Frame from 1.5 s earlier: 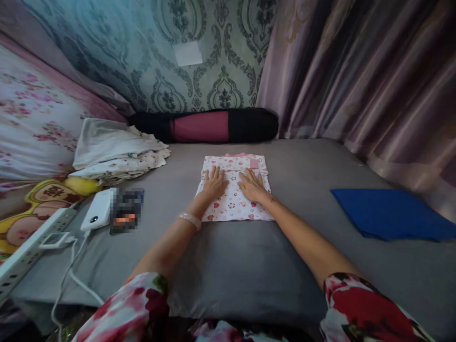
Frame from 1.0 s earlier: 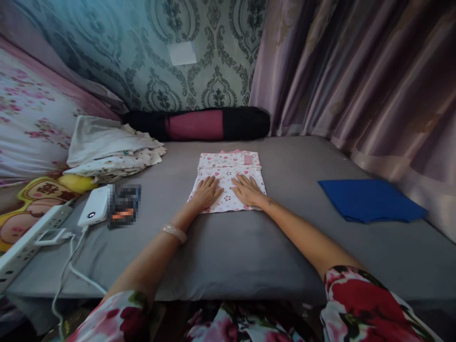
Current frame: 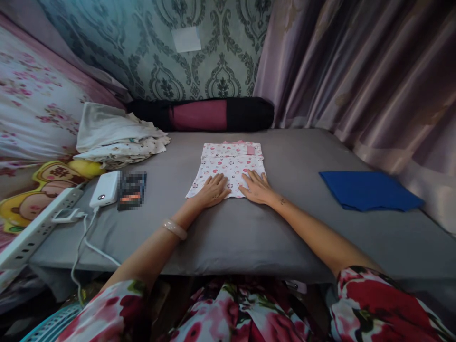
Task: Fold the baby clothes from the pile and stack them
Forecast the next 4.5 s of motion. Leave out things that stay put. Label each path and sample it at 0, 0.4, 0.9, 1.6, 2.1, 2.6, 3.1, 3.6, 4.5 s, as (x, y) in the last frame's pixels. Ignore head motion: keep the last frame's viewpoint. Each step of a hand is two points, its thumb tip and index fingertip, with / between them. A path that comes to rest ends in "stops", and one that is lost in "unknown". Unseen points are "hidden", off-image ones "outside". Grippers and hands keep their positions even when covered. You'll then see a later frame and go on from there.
white baby shirt with pink print: (231, 169) (231, 169) (231, 169) (231, 171) (232, 167) (232, 160) (231, 157) stops
left hand: (230, 190)/(228, 180) (231, 199)/(239, 197) (205, 198)/(211, 195) (194, 196)/(203, 194) (194, 185)/(198, 184) (199, 155)/(200, 158) (203, 142)/(203, 145) (205, 141)/(203, 144) (207, 163)/(203, 166)
right hand: (240, 187)/(243, 175) (239, 200)/(233, 191) (262, 203)/(252, 195) (275, 196)/(261, 190) (269, 185)/(264, 184) (263, 158)/(261, 160) (258, 143)/(261, 147) (257, 142)/(260, 145) (260, 160)/(263, 165)

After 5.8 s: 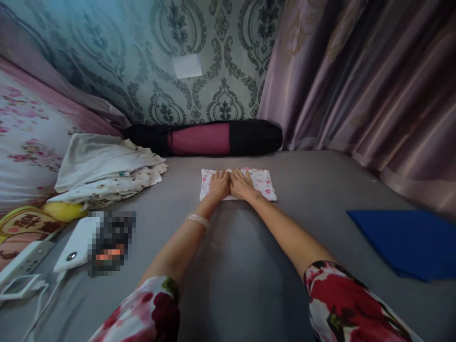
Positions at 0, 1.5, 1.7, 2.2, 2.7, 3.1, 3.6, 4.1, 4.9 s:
left hand: (227, 180)/(230, 173) (224, 179)/(214, 174) (222, 180)/(213, 175) (215, 179)/(212, 175) (214, 180)/(212, 176) (223, 180)/(218, 174) (223, 179)/(218, 173) unknown
right hand: (230, 182)/(228, 173) (250, 179)/(256, 171) (252, 178)/(259, 172) (256, 177)/(260, 173) (258, 177)/(260, 172) (250, 179)/(254, 171) (249, 178)/(253, 171) (244, 181)/(247, 174) (239, 184)/(239, 176)

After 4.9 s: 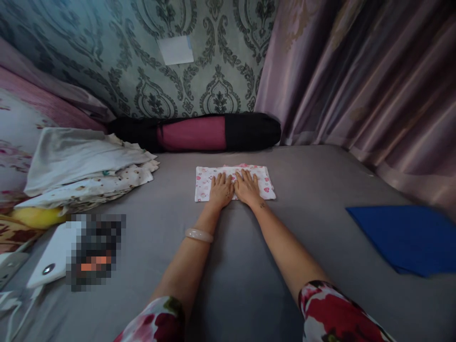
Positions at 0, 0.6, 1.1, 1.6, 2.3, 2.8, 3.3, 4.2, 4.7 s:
left hand: (232, 184)/(230, 176) (212, 191)/(209, 184) (199, 190)/(197, 186) (195, 190)/(196, 186) (182, 185)/(187, 184) (181, 186)/(185, 184) (180, 186)/(183, 184) (200, 190)/(205, 179) (204, 194)/(210, 183)
right hand: (236, 182)/(236, 173) (225, 178)/(227, 169) (223, 179)/(226, 171) (208, 179)/(211, 170) (199, 178)/(203, 170) (197, 177)/(200, 170) (191, 180)/(194, 173) (210, 177)/(214, 169) (213, 177)/(216, 169)

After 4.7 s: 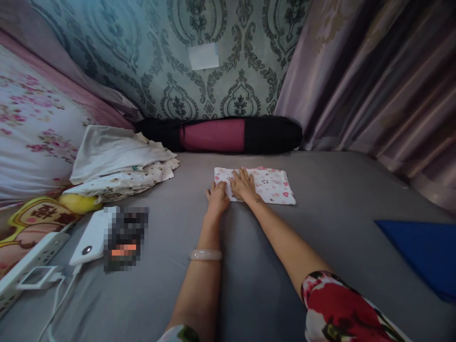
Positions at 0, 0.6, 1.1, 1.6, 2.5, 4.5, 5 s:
white baby shirt with pink print: (253, 185) (253, 185) (253, 185) (253, 185) (253, 185) (253, 182) (264, 173)
left hand: (222, 194)/(228, 184) (238, 192)/(237, 184) (237, 192)/(237, 184) (237, 192)/(238, 184) (241, 193)/(237, 184) (225, 174)/(226, 169) (221, 167)/(227, 163)
right hand: (231, 178)/(234, 171) (243, 179)/(246, 172) (255, 179)/(259, 172) (256, 179)/(259, 172) (273, 181)/(277, 174) (286, 169)/(284, 166) (312, 173)/(298, 167)

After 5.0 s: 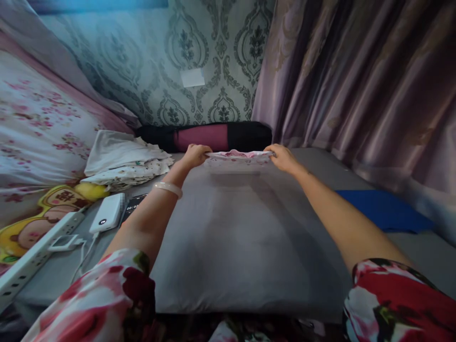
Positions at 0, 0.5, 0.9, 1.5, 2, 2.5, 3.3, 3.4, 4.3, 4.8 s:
white baby shirt with pink print: (239, 159) (238, 187) stops
left hand: (207, 157)/(212, 154) (203, 193)/(214, 189) (200, 200)/(211, 195) (234, 184)/(237, 180) (236, 184)/(237, 180) (232, 182)/(226, 179) (220, 183)/(217, 179) (223, 183)/(219, 179) (227, 189)/(225, 185) (215, 189)/(215, 185)
right hand: (271, 157)/(263, 153) (273, 195)/(264, 195) (273, 200)/(263, 201) (239, 186)/(236, 179) (238, 187)/(237, 180) (247, 183)/(249, 179) (258, 183)/(259, 178) (255, 183)/(257, 177) (232, 185)/(234, 179) (226, 186)/(230, 179)

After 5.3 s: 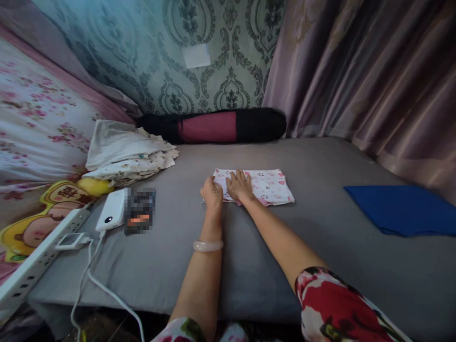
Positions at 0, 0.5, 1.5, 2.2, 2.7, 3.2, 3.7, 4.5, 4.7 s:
left hand: (213, 184)/(215, 177) (205, 183)/(209, 176) (195, 180)/(196, 176) (219, 172)/(218, 172) (234, 182)/(233, 178) (235, 188)/(238, 182) stops
right hand: (228, 178)/(232, 172) (225, 177)/(230, 172) (210, 180)/(213, 171) (238, 178)/(239, 171) (239, 181)/(239, 173) (251, 181)/(251, 174) (255, 180)/(256, 173) (264, 177)/(268, 171) (270, 176)/(275, 171)

